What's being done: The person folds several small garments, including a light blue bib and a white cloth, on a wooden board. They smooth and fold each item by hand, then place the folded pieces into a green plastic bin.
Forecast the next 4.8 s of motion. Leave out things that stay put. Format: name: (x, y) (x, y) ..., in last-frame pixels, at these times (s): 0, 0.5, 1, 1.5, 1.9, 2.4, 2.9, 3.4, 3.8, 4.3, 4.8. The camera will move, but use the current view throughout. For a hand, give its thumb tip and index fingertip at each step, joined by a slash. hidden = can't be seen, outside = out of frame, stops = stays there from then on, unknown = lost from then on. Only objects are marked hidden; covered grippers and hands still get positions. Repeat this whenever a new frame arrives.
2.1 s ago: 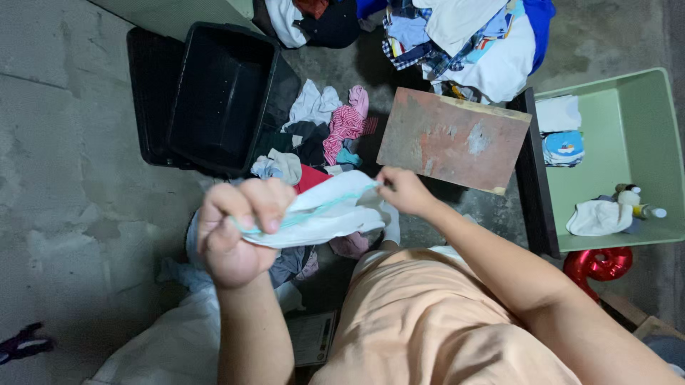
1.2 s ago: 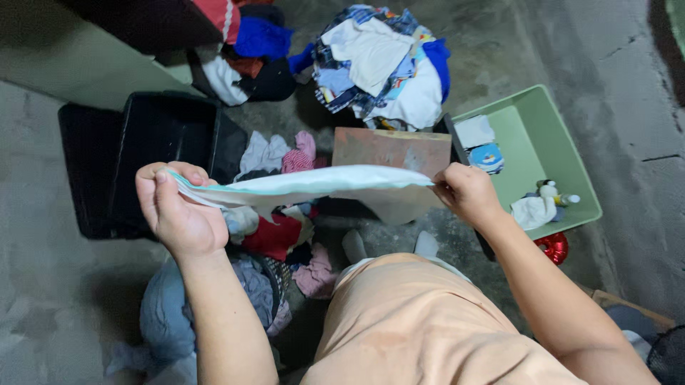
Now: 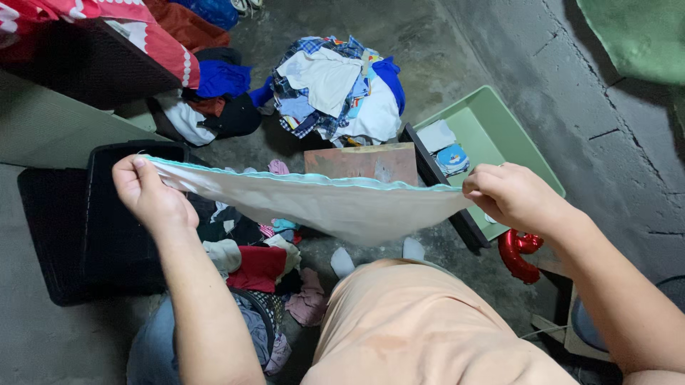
white cloth with teal trim: (321, 203) (317, 196) (364, 178) (347, 169) (349, 144) (361, 189) (383, 184) (385, 183) (384, 197) (383, 201) (388, 207)
left hand: (140, 160)/(144, 160) (171, 149)/(174, 149) (194, 145)/(197, 148) (212, 145)/(214, 145) (217, 170)/(219, 169) (234, 207)/(236, 205) (230, 195)/(236, 196) (219, 194)/(224, 194) (284, 187)/(287, 190) (364, 195)/(368, 199) (380, 203)/(384, 203)
right hand: (468, 199)/(467, 192) (472, 200)/(461, 195) (509, 169)/(518, 162) (540, 133)/(552, 144) (518, 172)/(532, 167) (498, 196)/(496, 185) (512, 162)/(516, 158) (536, 155)/(537, 152) (472, 175)/(468, 174) (422, 225)/(393, 203) (398, 216)/(398, 210)

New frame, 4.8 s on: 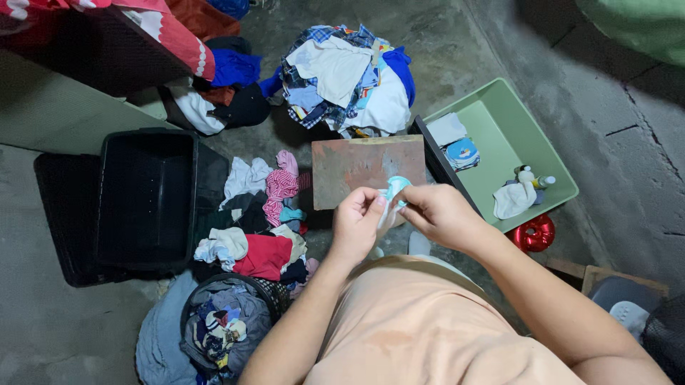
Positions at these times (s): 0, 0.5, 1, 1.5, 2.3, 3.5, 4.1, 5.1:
white cloth with teal trim: (391, 203) (389, 205) (390, 211) (398, 180) (432, 161) (470, 149) (458, 165) (473, 202)
left hand: (383, 199)/(386, 199) (385, 200)/(389, 200) (387, 198)/(393, 201) (395, 196)/(383, 184) (388, 188)/(396, 185) (380, 191)/(376, 190) (348, 211)/(342, 207) (360, 281)/(348, 280)
right hand: (400, 212)/(400, 206) (396, 214)/(398, 208) (395, 200)/(400, 196) (408, 177)/(415, 179) (475, 124)/(478, 134) (588, 106)/(578, 122) (573, 126)/(565, 139) (605, 152)/(596, 160)

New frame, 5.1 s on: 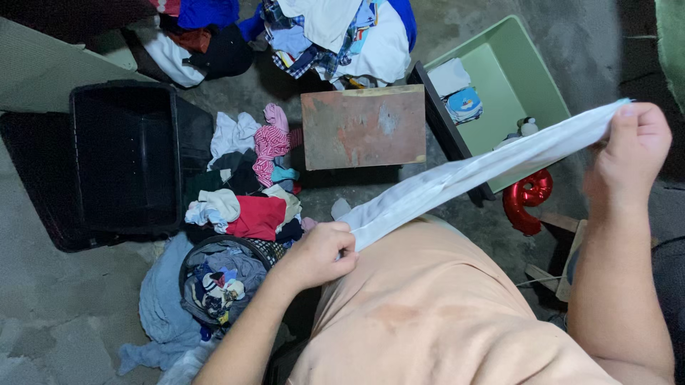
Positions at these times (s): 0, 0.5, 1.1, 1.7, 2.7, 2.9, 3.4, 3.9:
white cloth with teal trim: (476, 173) (494, 166) (498, 165) (494, 164) (480, 174) (477, 174) (495, 169) (496, 158)
left hand: (354, 258)/(342, 256) (372, 241)/(369, 236) (366, 218)/(362, 215) (366, 246)/(355, 241) (363, 236)/(357, 247) (375, 207)/(362, 231) (391, 210)/(385, 206) (398, 224)/(376, 217)
right hand: (624, 118)/(612, 127) (645, 121)/(633, 127) (654, 120)/(640, 120) (646, 120)/(629, 121) (636, 138)/(627, 142) (643, 136)/(630, 137) (639, 141)/(629, 143) (647, 132)/(626, 133)

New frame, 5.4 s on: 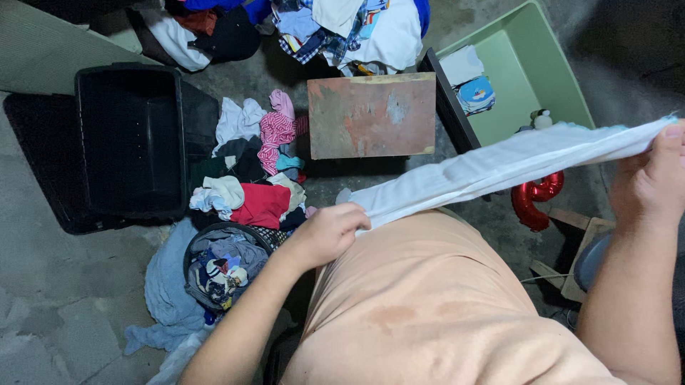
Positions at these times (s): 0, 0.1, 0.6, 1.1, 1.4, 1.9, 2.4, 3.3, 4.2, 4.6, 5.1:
white cloth with teal trim: (508, 166) (508, 166) (505, 166) (504, 165) (505, 169) (502, 170) (498, 169) (441, 140) (442, 136) (443, 130) (458, 127)
left hand: (353, 233)/(365, 225) (357, 236)/(358, 218) (353, 219)/(334, 217) (349, 211)/(345, 209) (345, 226)/(349, 223) (343, 235)/(345, 227) (344, 239)/(348, 229) (303, 173)/(299, 169) (301, 173)/(296, 176) (306, 166)/(296, 175) (315, 165)/(317, 173)
right hand: (664, 145)/(652, 143) (666, 145)/(653, 142) (678, 142)/(650, 138) (681, 140)/(651, 136) (674, 143)/(647, 141) (680, 140)/(653, 137) (679, 144)/(650, 136) (591, 102)/(580, 107) (596, 107)/(586, 108) (605, 103)/(593, 104) (624, 98)/(610, 98)

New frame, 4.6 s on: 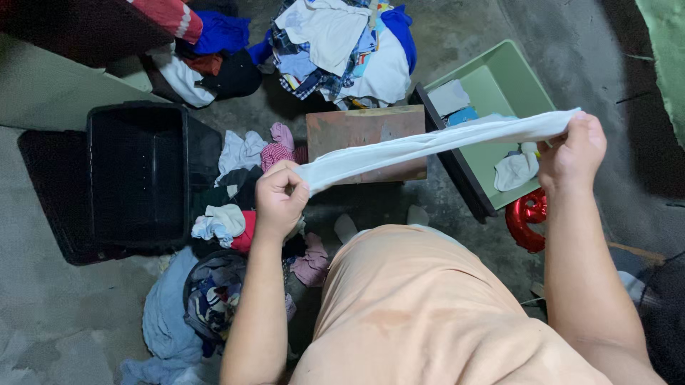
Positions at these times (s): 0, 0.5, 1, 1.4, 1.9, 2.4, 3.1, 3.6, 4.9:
white cloth with teal trim: (433, 144) (447, 142) (435, 151) (420, 169) (449, 173) (464, 176) (410, 160) (379, 168) (364, 172)
left hand: (309, 182)/(300, 191) (318, 181)/(319, 189) (298, 173)/(296, 177) (267, 182)/(254, 187) (306, 214)/(361, 204) (365, 237)/(364, 231) (340, 175)/(347, 173) (369, 165)/(377, 166) (316, 185)/(322, 174)
right hand: (580, 114)/(569, 116) (597, 109)/(585, 110) (573, 113)/(562, 120) (574, 111)/(566, 123) (548, 125)/(535, 131) (573, 126)/(558, 134) (494, 129)/(489, 132) (391, 180)/(391, 170) (417, 147)/(417, 139)

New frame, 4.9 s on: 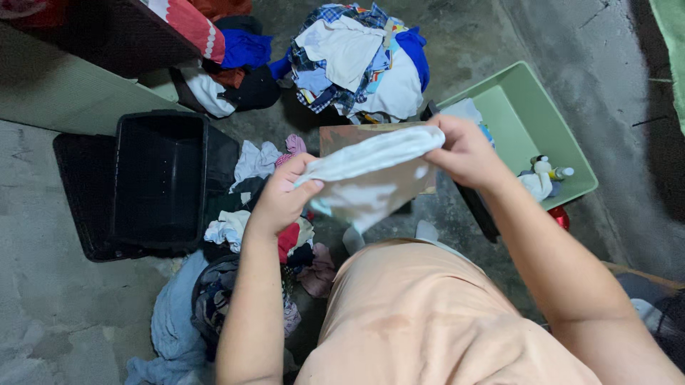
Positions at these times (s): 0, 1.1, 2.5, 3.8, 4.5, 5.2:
white cloth with teal trim: (369, 173) (377, 186) (381, 196) (380, 143) (378, 143) (366, 137)
left hand: (323, 184)/(329, 174) (365, 188)/(356, 184) (347, 178)/(349, 171) (368, 145)/(356, 129) (391, 178)/(383, 157) (388, 156)/(379, 143)
right hand: (421, 152)/(422, 144) (403, 203)/(397, 176) (421, 193)/(419, 191) (402, 144)/(413, 124) (403, 151)/(404, 152) (384, 150)/(386, 147)

